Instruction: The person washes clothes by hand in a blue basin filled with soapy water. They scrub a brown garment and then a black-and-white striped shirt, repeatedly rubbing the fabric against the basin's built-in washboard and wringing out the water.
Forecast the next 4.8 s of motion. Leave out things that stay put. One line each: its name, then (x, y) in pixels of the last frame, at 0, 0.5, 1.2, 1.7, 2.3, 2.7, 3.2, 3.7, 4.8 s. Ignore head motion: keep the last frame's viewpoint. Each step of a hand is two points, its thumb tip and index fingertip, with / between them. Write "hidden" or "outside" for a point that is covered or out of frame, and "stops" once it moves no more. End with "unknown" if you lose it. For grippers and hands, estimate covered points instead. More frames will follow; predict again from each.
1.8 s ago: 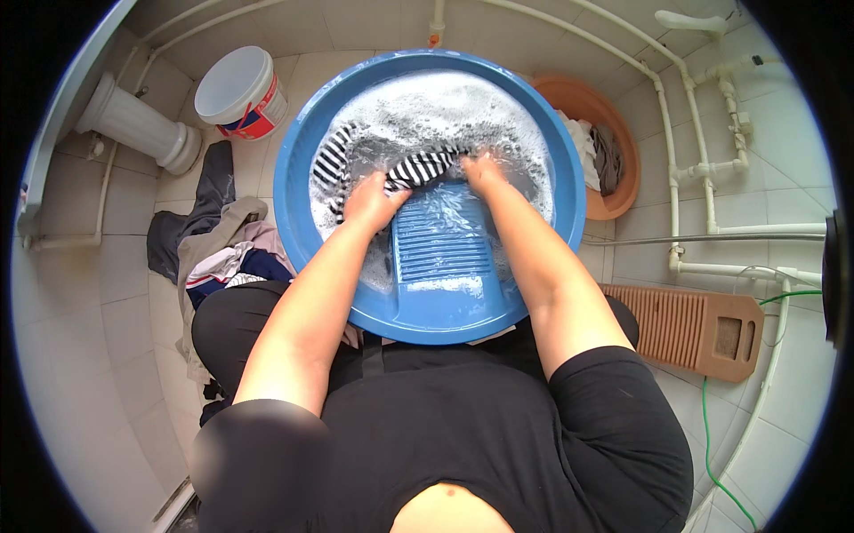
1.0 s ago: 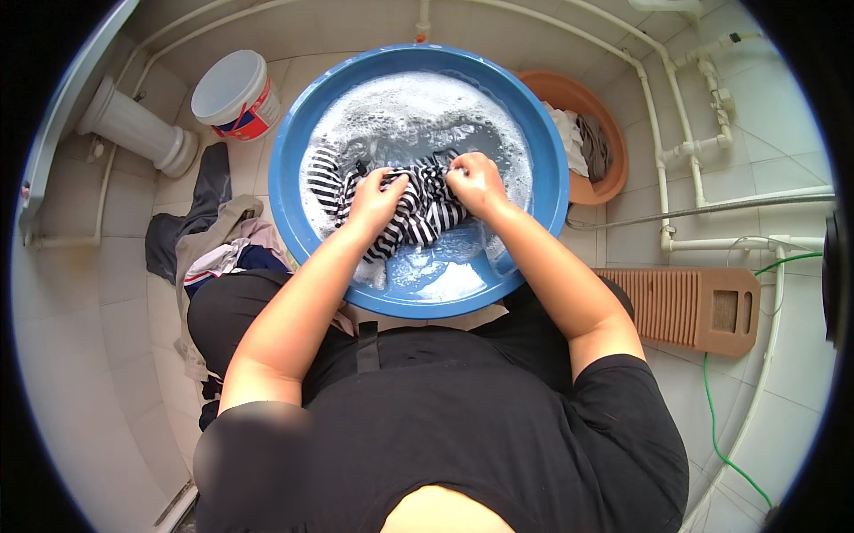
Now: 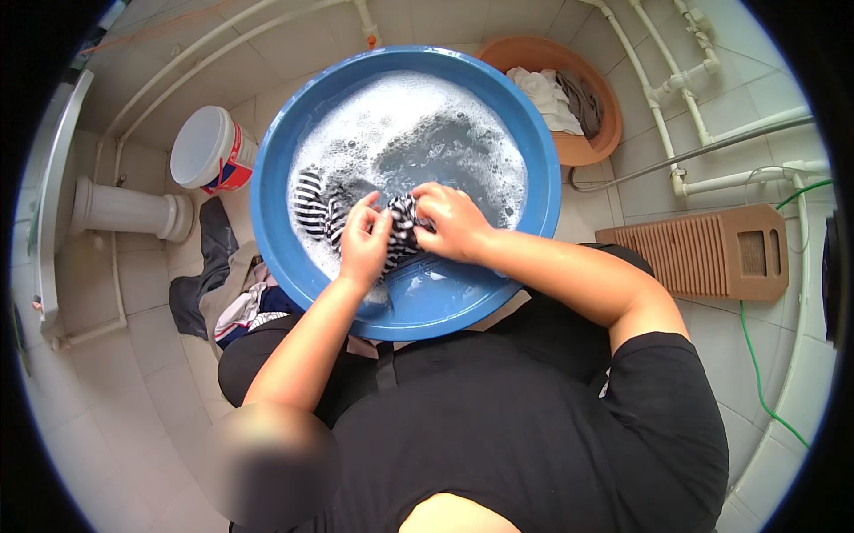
black-and-white striped shirt: (398, 224) (337, 215) (341, 217) (399, 199) (381, 190) (386, 187) (389, 172) (381, 193) (407, 222)
left hand: (389, 214)/(386, 224) (394, 191)/(387, 195) (403, 215)/(397, 215) (389, 206)/(384, 203) (361, 215)/(329, 189) (400, 227)/(360, 194) (377, 211)/(377, 198) (306, 188)/(334, 171) (404, 195)/(418, 197)
right hand: (419, 229)/(423, 215) (404, 198)/(414, 195) (409, 227)/(421, 219) (425, 200)/(429, 158) (459, 131)/(464, 126) (420, 159)/(444, 145) (421, 134)/(412, 121) (433, 198)/(427, 169) (400, 175)/(414, 185)

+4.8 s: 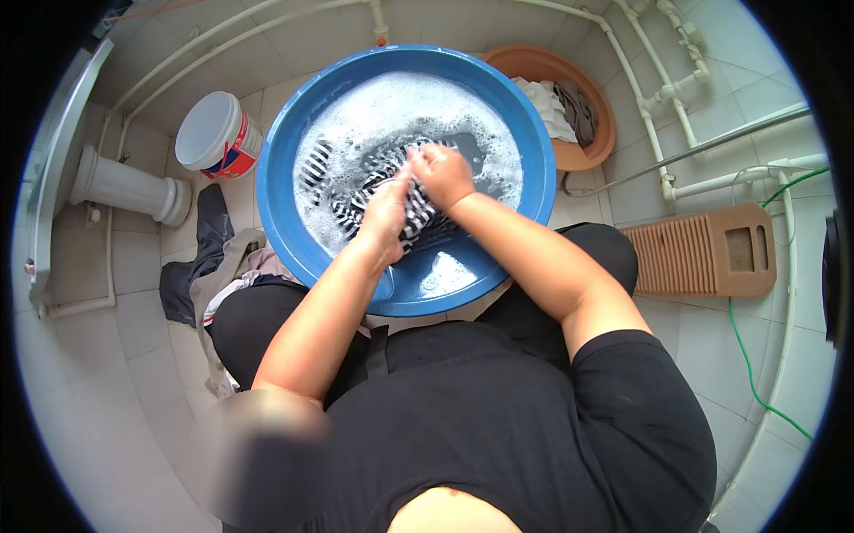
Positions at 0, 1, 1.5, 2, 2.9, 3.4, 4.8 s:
black-and-white striped shirt: (407, 203) (406, 213) (404, 226) (362, 180) (348, 200) (342, 200) (432, 216)
left hand: (406, 175)/(418, 180) (385, 180)/(406, 183) (421, 211)/(401, 185) (317, 154)/(349, 116) (374, 190)/(390, 193) (367, 181)/(386, 185) (404, 205)/(381, 176)
right hand: (404, 157)/(416, 169) (388, 177)/(397, 186) (398, 156)/(415, 165) (409, 181)/(403, 170) (366, 228)/(384, 226) (371, 214)/(384, 211) (446, 158)/(466, 147)

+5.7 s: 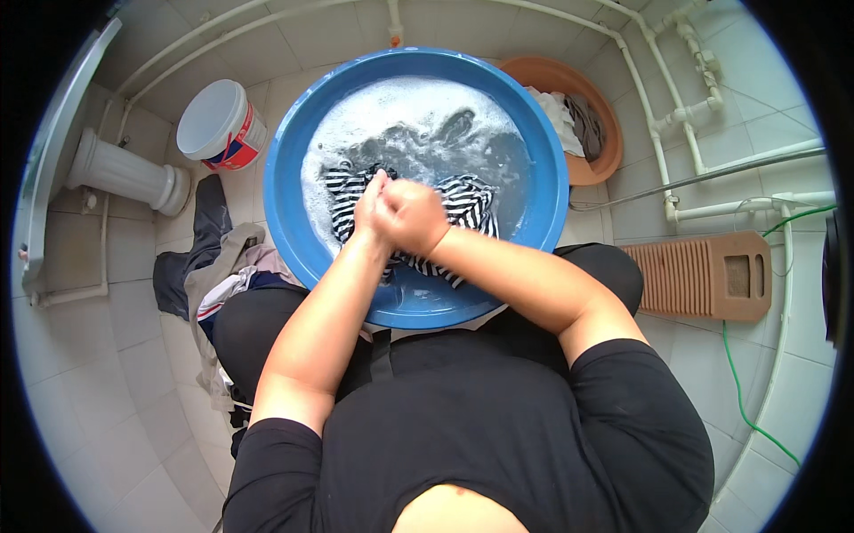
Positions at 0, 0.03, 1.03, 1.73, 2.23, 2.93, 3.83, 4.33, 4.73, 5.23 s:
black-and-white striped shirt: (456, 213) (454, 213) (426, 215) (425, 237) (421, 210) (451, 219) (422, 217) (417, 203) (433, 215) (412, 185)
left hand: (379, 172)/(395, 179) (373, 173)/(388, 183) (369, 170)/(378, 168) (393, 169)/(412, 171) (367, 159)/(401, 157) (385, 179)/(404, 171) (353, 179)/(337, 181) (354, 185)/(344, 168) (417, 215)/(414, 193) (342, 157)/(370, 145)
right hand: (378, 204)/(393, 210) (369, 217)/(386, 221) (444, 175)/(454, 170) (400, 166)/(405, 175) (442, 130)/(455, 133) (376, 226)/(383, 216) (447, 172)/(435, 150) (480, 189)/(477, 168) (433, 192)/(423, 172) (450, 134)/(436, 141)

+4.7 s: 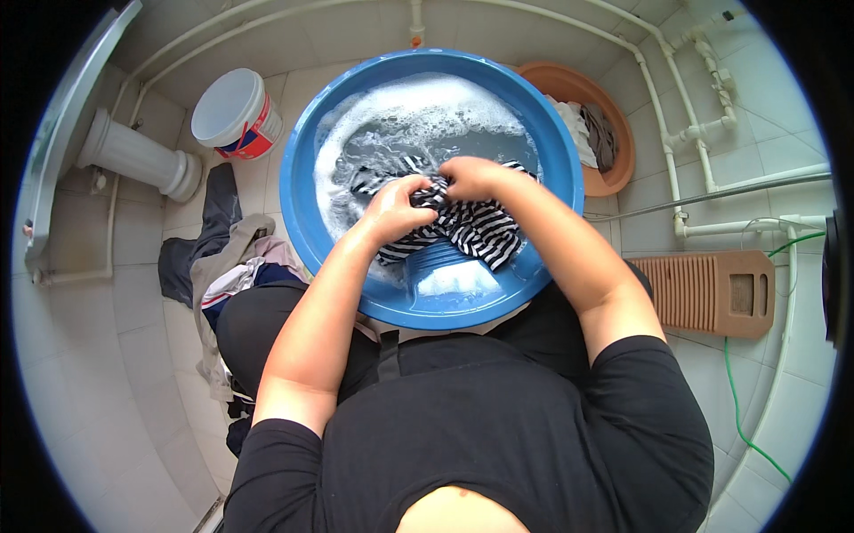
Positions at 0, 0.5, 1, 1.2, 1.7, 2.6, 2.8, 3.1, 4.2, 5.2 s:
black-and-white striped shirt: (447, 217) (428, 186) (441, 200) (473, 188) (474, 195) (460, 215) (463, 212) (443, 195) (473, 199) (435, 196)
left hand: (432, 216)/(429, 194) (359, 155)/(387, 144) (398, 160)/(390, 157) (370, 154)/(391, 153) (389, 181)/(412, 177) (445, 220)/(425, 205) (442, 222)/(433, 211) (348, 164)/(365, 161) (406, 164)/(421, 160) (385, 167)/(369, 167)
right hand: (447, 194)/(438, 173) (468, 137)/(453, 143) (447, 163)/(458, 149) (385, 235)/(386, 213) (382, 215)/(394, 213) (465, 173)/(457, 159) (471, 191)/(478, 176) (500, 134)/(503, 142) (389, 252)/(389, 238) (459, 174)/(474, 162)

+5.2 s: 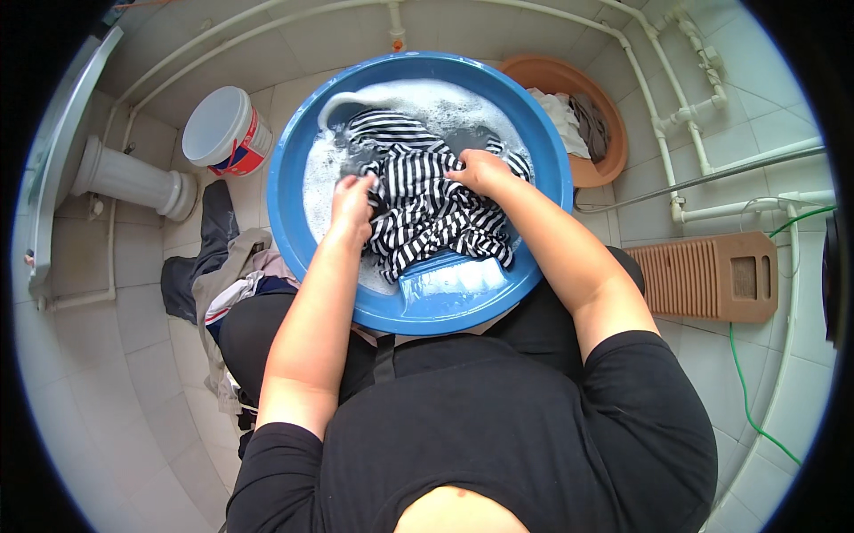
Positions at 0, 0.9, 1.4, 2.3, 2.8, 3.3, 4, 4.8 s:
black-and-white striped shirt: (424, 200) (461, 200) (480, 191) (425, 211) (467, 197) (431, 219) (444, 203) (426, 202)
left hand: (372, 174)/(357, 175) (362, 165)/(390, 169) (408, 178)/(429, 182) (350, 164)/(386, 165) (395, 170)/(412, 173) (393, 169)/(425, 170) (361, 163)/(397, 182) (370, 157)/(402, 155)
right hand: (447, 176)/(463, 162) (369, 216)/(369, 200) (393, 183)/(408, 196) (436, 176)/(450, 169) (388, 226)/(400, 213) (432, 147)/(443, 147) (380, 246)/(381, 229) (443, 140)/(470, 143)

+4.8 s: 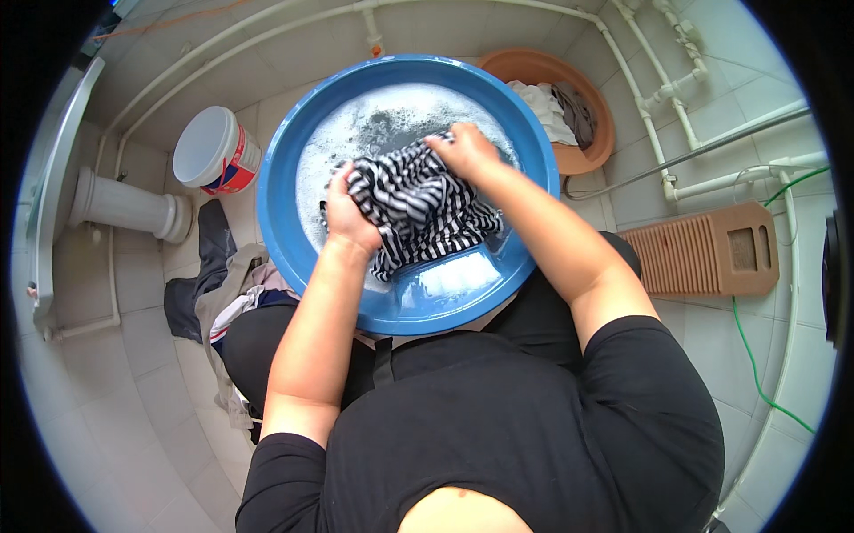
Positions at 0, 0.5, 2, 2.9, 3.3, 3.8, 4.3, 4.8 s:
black-and-white striped shirt: (414, 203) (412, 206) (405, 183) (383, 163) (381, 160) (390, 166) (389, 174) (383, 176)
left hand: (354, 164)/(385, 158) (365, 183)/(349, 178) (331, 162)/(317, 147) (410, 226)/(393, 200) (349, 227)/(349, 219) (385, 196)/(392, 185) (374, 194)/(389, 190) (390, 185)/(410, 184)
right hand: (425, 140)/(453, 141) (441, 179)/(464, 158) (460, 106)/(463, 106) (428, 214)/(416, 184) (474, 173)/(458, 161) (441, 159)/(423, 155) (370, 240)/(377, 234) (400, 174)/(407, 187)

